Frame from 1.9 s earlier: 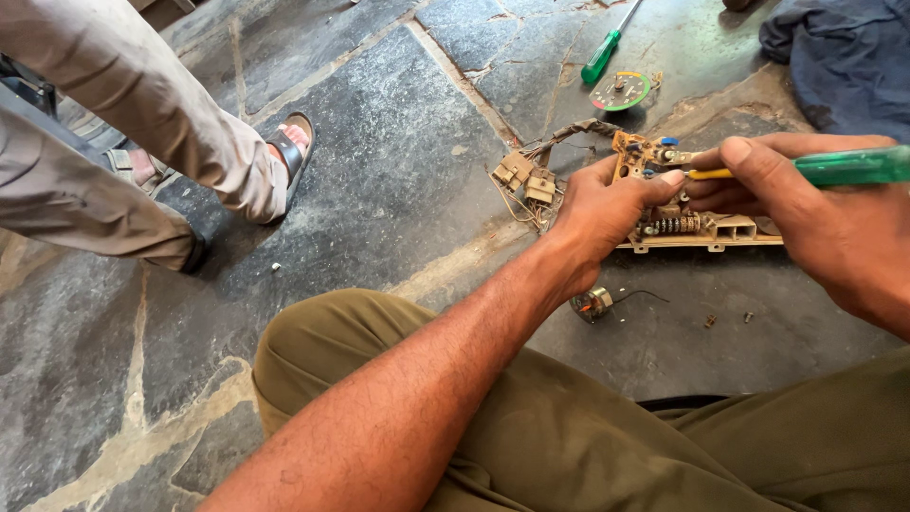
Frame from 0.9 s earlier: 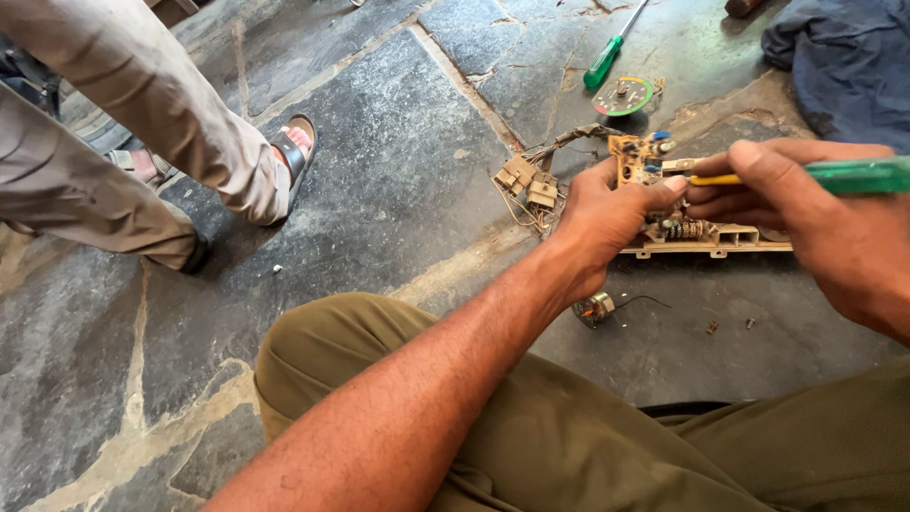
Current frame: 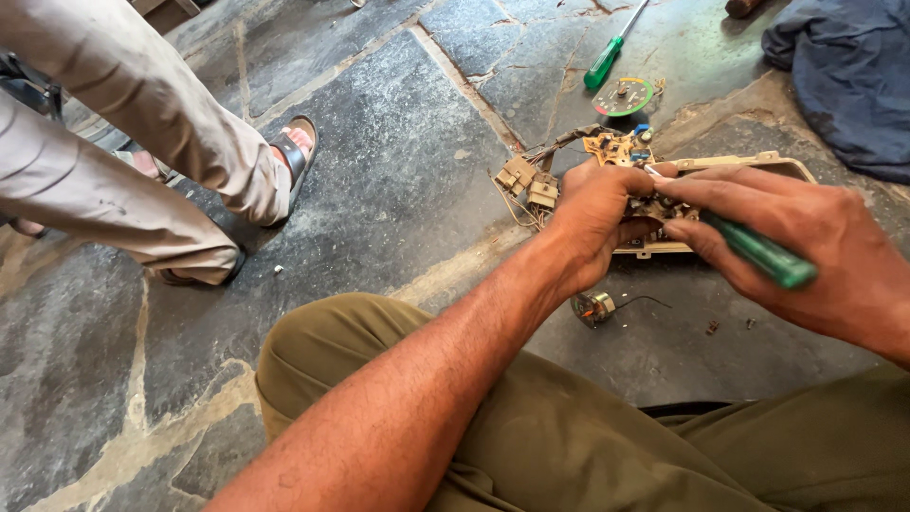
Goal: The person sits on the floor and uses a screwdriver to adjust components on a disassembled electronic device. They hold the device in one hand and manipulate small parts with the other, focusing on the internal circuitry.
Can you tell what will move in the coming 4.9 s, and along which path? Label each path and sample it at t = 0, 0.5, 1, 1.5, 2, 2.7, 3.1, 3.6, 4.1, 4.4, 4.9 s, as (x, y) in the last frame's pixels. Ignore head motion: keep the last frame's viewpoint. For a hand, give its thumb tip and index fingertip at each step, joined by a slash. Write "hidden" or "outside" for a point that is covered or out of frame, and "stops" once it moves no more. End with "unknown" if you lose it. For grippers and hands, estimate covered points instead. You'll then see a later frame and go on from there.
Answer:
tan circuit board: (638, 178) (639, 163) (655, 169) (642, 163) (654, 188) (650, 210) (664, 211) (653, 225) (632, 248) (629, 253) (621, 263)
green screwdriver with yellow-sleeved shaft: (727, 228) (772, 197) (820, 157) (776, 204) (761, 197) (803, 129) (796, 133) (763, 144) (732, 179) (721, 199) (711, 212)
left hand: (650, 183)/(670, 170) (666, 168)/(673, 166) (688, 177)/(679, 176) (667, 173)/(667, 169) (676, 171)/(680, 175) (621, 149)/(680, 171) (642, 149)/(700, 173) (644, 160)/(689, 185) (629, 183)/(664, 209) (631, 176)/(666, 218) (630, 186)/(647, 234)
right hand: (682, 235)/(666, 177) (707, 180)/(694, 157) (765, 119)/(722, 147) (709, 183)/(694, 161) (692, 193)/(694, 157) (724, 139)/(727, 125) (725, 134)/(732, 136) (706, 155)/(706, 161) (674, 195)/(680, 202) (666, 222)/(679, 224) (656, 238)/(665, 230)

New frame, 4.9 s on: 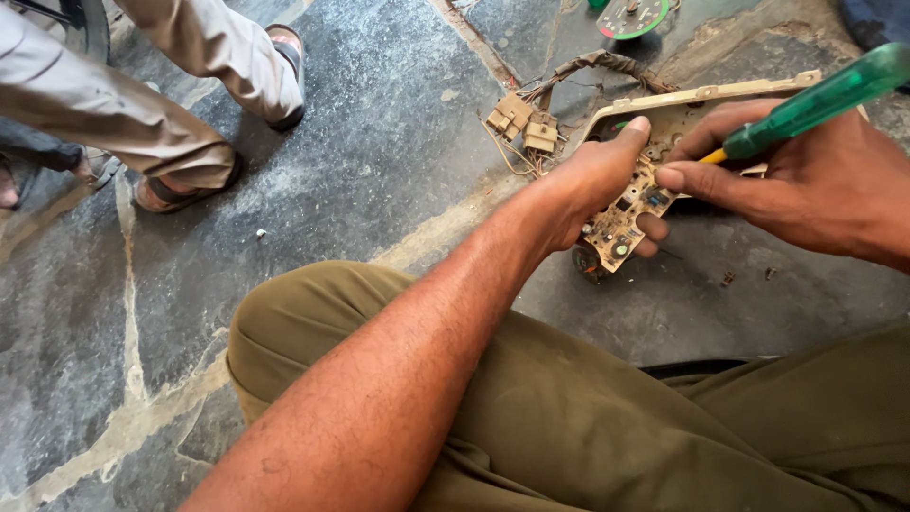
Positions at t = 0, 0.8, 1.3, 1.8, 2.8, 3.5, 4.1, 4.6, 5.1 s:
tan circuit board: (630, 212) (639, 229) (632, 230) (639, 216) (642, 181) (648, 183) (653, 189) (647, 191) (653, 185)
green screwdriver with yellow-sleeved shaft: (738, 146) (731, 150) (718, 169) (750, 141) (758, 165) (764, 156) (780, 145) (762, 150) (808, 108)
left hand: (642, 122)/(659, 178) (657, 146)/(662, 197) (658, 141)/(660, 194) (662, 128)/(670, 179) (634, 86)/(652, 145) (647, 87)/(663, 142) (659, 92)/(675, 152) (651, 94)/(666, 150) (659, 140)/(679, 143)
right hand: (672, 182)/(682, 172) (666, 199)/(688, 178) (678, 212)/(687, 190) (679, 179)/(692, 177) (682, 168)/(695, 157) (687, 163)/(698, 160) (705, 158)/(721, 176) (686, 169)/(692, 164) (722, 111)/(722, 145)

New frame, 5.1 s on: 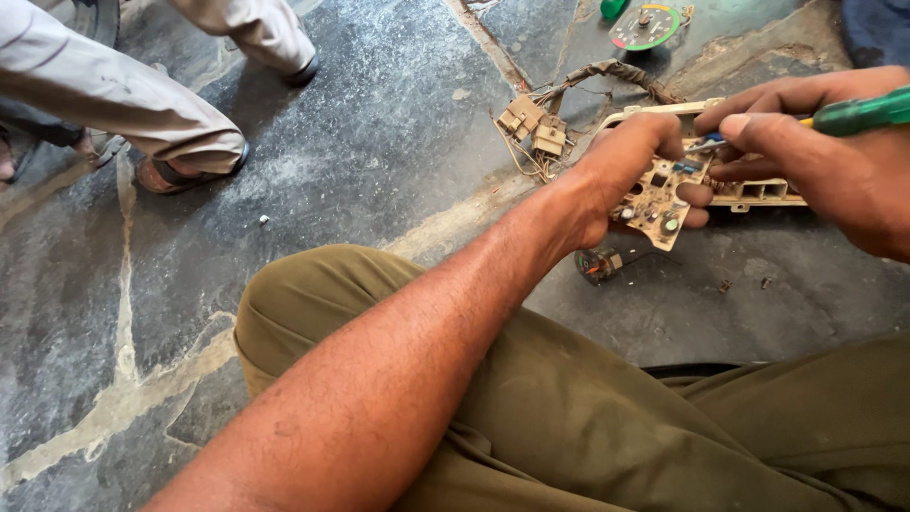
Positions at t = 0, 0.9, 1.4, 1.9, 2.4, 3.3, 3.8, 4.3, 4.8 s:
tan circuit board: (665, 189) (670, 184) (667, 185) (667, 187) (667, 189) (669, 186) (676, 180) stops
green screwdriver with yellow-sleeved shaft: (825, 121) (826, 127) (807, 137) (807, 136) (795, 142) (809, 129) (838, 106) (839, 108) (828, 118)
left hand: (675, 145)/(693, 150) (666, 158)/(696, 151) (668, 160)/(701, 152) (669, 162)/(704, 158) (666, 160)/(695, 159) (672, 162)/(694, 162) (687, 147)/(705, 146) (683, 139)/(707, 140) (668, 155)/(701, 147)
right hand: (739, 119)/(737, 153) (738, 136)/(742, 164) (721, 146)/(720, 157) (726, 140)/(722, 158) (716, 148)/(720, 162) (730, 128)/(718, 149) (749, 101)/(724, 111) (752, 102)/(729, 118) (741, 114)/(736, 143)

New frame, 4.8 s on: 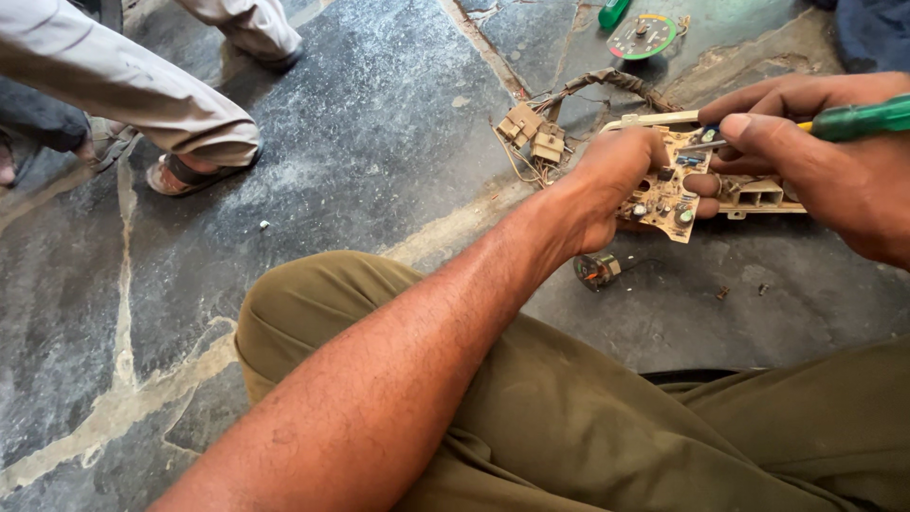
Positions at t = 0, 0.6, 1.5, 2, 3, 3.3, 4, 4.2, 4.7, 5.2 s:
green screwdriver with yellow-sleeved shaft: (822, 125) (804, 146) (789, 164) (788, 155) (778, 152) (800, 144) (781, 162) (782, 162) (803, 141) (805, 143)
left hand: (665, 162)/(698, 154) (665, 128)/(715, 148) (662, 123)/(694, 147) (661, 119)/(681, 143) (646, 101)/(672, 142) (644, 105)/(678, 145) (650, 95)/(671, 133) (649, 99)/(664, 134) (652, 91)/(688, 135) (657, 94)/(680, 133)
right hand: (736, 122)/(732, 150) (721, 150)/(730, 164) (710, 174)/(727, 173) (710, 161)/(713, 167) (699, 156)/(702, 148) (717, 154)/(722, 160) (700, 163)/(705, 152) (705, 163)/(713, 158) (716, 134)/(719, 153) (720, 146)/(722, 160)

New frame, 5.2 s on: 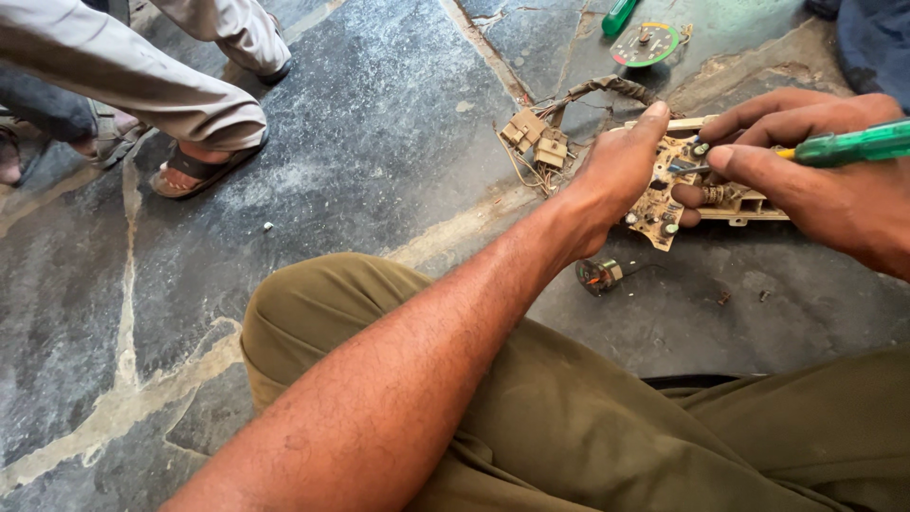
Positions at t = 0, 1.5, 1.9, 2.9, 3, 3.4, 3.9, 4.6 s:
tan circuit board: (667, 188) (664, 182) (666, 181) (670, 170) (670, 172) (677, 165) (675, 162) (673, 170)
left hand: (659, 102)/(682, 141) (651, 104)/(682, 148) (649, 102)/(673, 144) (657, 97)/(705, 129) (655, 91)/(660, 108) (656, 89)/(657, 117) (659, 75)/(649, 110) (652, 75)/(685, 114)
right hand: (722, 154)/(724, 168) (725, 140)/(727, 159) (724, 146)/(726, 157) (739, 140)/(739, 142) (724, 153)/(732, 158) (718, 148)/(715, 155) (718, 137)/(711, 132) (717, 148)/(710, 143)

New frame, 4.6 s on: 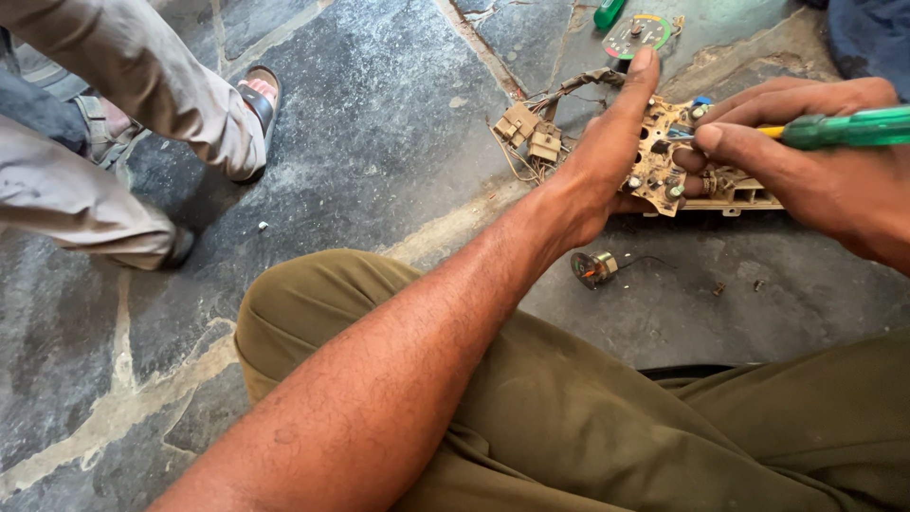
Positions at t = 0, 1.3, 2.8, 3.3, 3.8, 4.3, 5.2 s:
green screwdriver with yellow-sleeved shaft: (793, 132) (779, 153) (776, 141) (781, 144) (797, 139) (822, 119) (785, 150)
left hand: (643, 57)/(677, 98) (638, 49)/(641, 83) (630, 37)/(685, 76) (633, 41)/(691, 89) (628, 44)/(647, 74) (629, 38)/(690, 83) (636, 43)/(635, 78)
right hand: (709, 130)/(702, 125) (700, 141)/(703, 131) (691, 129)/(689, 122) (701, 128)/(691, 128) (714, 125)/(700, 130) (743, 88)/(717, 108) (710, 134)/(698, 131)

